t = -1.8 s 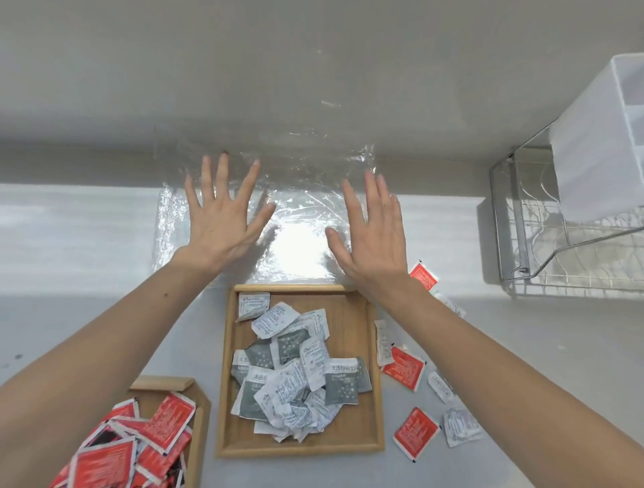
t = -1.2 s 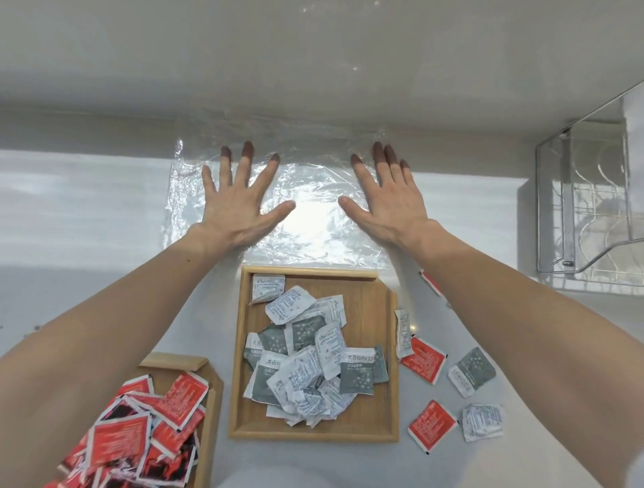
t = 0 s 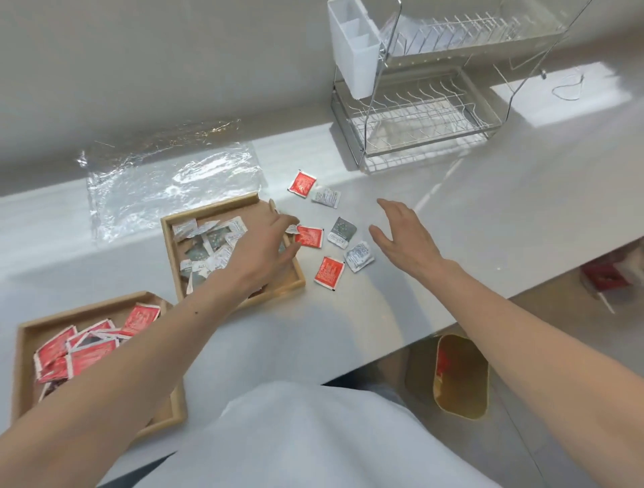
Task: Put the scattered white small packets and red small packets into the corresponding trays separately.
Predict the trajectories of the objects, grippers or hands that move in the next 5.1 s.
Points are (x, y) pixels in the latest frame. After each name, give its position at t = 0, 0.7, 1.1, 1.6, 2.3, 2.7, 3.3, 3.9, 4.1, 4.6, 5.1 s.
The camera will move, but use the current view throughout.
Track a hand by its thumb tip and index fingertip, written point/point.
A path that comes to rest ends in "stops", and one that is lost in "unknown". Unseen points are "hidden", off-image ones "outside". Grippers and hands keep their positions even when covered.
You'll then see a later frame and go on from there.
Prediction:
small white packet: (292, 229) (292, 229) (286, 222) (283, 225) (317, 217) (310, 224) (300, 233) (289, 232) (292, 228) (295, 233) (269, 252)
small white packet: (359, 257) (359, 257) (357, 258) (358, 255) (335, 217) (327, 227) (318, 235) (307, 233) (310, 229) (316, 233) (295, 249)
small gray-green and white packet: (342, 232) (342, 232) (342, 232) (342, 232) (342, 232) (342, 232) (345, 227) (330, 201) (327, 208) (327, 226) (305, 241)
small white packet: (325, 196) (325, 196) (325, 196) (325, 196) (325, 196) (325, 196) (325, 196) (321, 195) (315, 200) (310, 215) (284, 233)
left hand: (298, 241)/(296, 220) (301, 224)/(276, 214) (298, 213)/(272, 207) (284, 218)/(274, 213) (332, 221)/(324, 213) (324, 226)/(315, 219) (314, 234)/(306, 227) (303, 230)/(296, 226) (307, 226)/(301, 221) (314, 229)/(295, 223) (292, 249)/(280, 243)
right hand: (374, 227)/(381, 201) (370, 251)/(363, 229) (359, 264)/(352, 242) (361, 251)/(358, 246) (342, 216)/(349, 213) (350, 221)/(346, 212) (347, 222)/(346, 211) (330, 204)/(334, 195) (327, 209)/(330, 200) (324, 212)/(319, 217) (337, 271)/(327, 254)

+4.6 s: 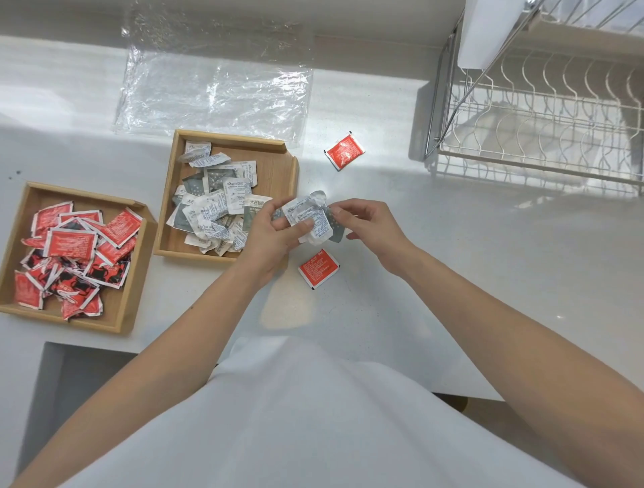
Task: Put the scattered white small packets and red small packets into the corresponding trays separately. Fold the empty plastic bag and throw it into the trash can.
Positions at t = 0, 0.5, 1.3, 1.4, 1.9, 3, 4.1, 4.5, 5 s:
small white packet: (299, 210) (260, 220) (243, 221) (240, 219) (233, 180) hidden hidden hidden hidden
small white packet: (315, 225) (283, 233) (267, 233) (264, 229) (252, 195) hidden hidden hidden hidden
small gray-green and white packet: (331, 224) (299, 229) (283, 228) (279, 224) (264, 202) hidden hidden hidden hidden
small white packet: (318, 202) (280, 208) (263, 210) (260, 207) hidden hidden hidden hidden hidden
small red packet: (318, 268) (318, 267) (318, 208) (328, 171) (335, 166) (293, 219) (73, 275) (81, 282) (81, 282)
small red packet: (322, 220) (322, 220) (304, 205) (318, 176) (323, 169) (278, 239) hidden hidden hidden
small red packet: (344, 152) (344, 152) (344, 152) (344, 152) (330, 162) (300, 216) hidden hidden hidden
left hand: (311, 223)/(299, 202) (276, 233)/(272, 217) (259, 232)/(254, 217) (256, 229)/(251, 213) (245, 185)/(234, 173) (266, 221)/(267, 210) (47, 277)/(48, 273) (45, 268)/(28, 250) (123, 120)/(124, 110)
right hand: (334, 208)/(327, 209) (325, 272)/(326, 247) (320, 206)/(330, 195) (327, 178)/(337, 159) (336, 172)/(348, 152) (288, 228)/(300, 213) (216, 259)/(220, 253) (215, 257)/(216, 259) (243, 133)/(253, 124)

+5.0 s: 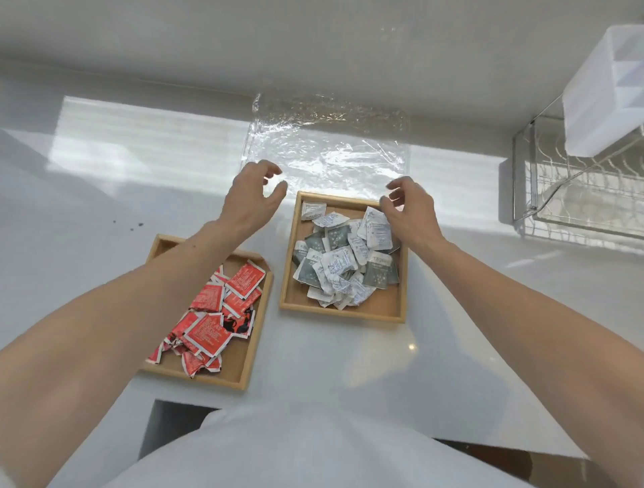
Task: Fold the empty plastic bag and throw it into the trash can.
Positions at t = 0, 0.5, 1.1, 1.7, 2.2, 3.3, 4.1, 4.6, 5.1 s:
clear plastic bag: (327, 146) (331, 150) (329, 148) (335, 112) (435, 137) hidden hidden hidden hidden
left hand: (283, 183)/(279, 175) (335, 130)/(332, 103) (333, 117)/(326, 102) (298, 76)/(294, 87) (349, 89)/(354, 85) unknown
right hand: (384, 197)/(387, 189) (389, 167)/(414, 164) (393, 146)/(386, 136) (513, 58)/(452, 84) (522, 194)/(511, 161) unknown

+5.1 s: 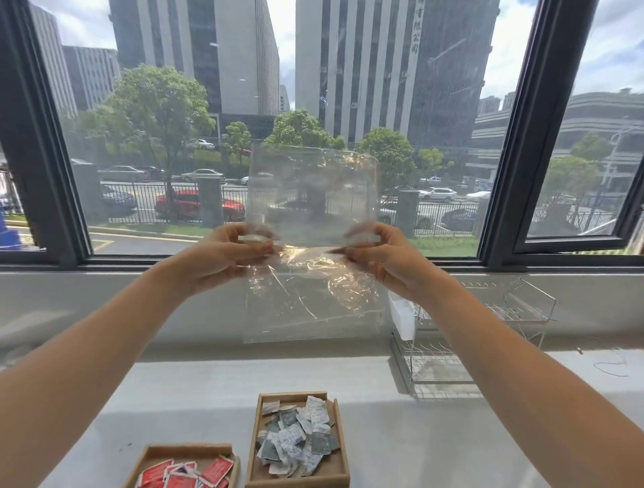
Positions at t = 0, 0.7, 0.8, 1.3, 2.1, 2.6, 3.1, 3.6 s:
clear plastic bag: (312, 247) (366, 300) (379, 319) (526, 465) outside outside outside outside
left hand: (273, 257)/(278, 241) (329, 288)/(332, 262) (345, 317)/(349, 290) (470, 460)/(494, 426) outside outside outside outside
right hand: (353, 258)/(348, 242) (424, 288)/(403, 282) (437, 307)/(420, 300) (580, 480)/(599, 422) outside outside outside outside

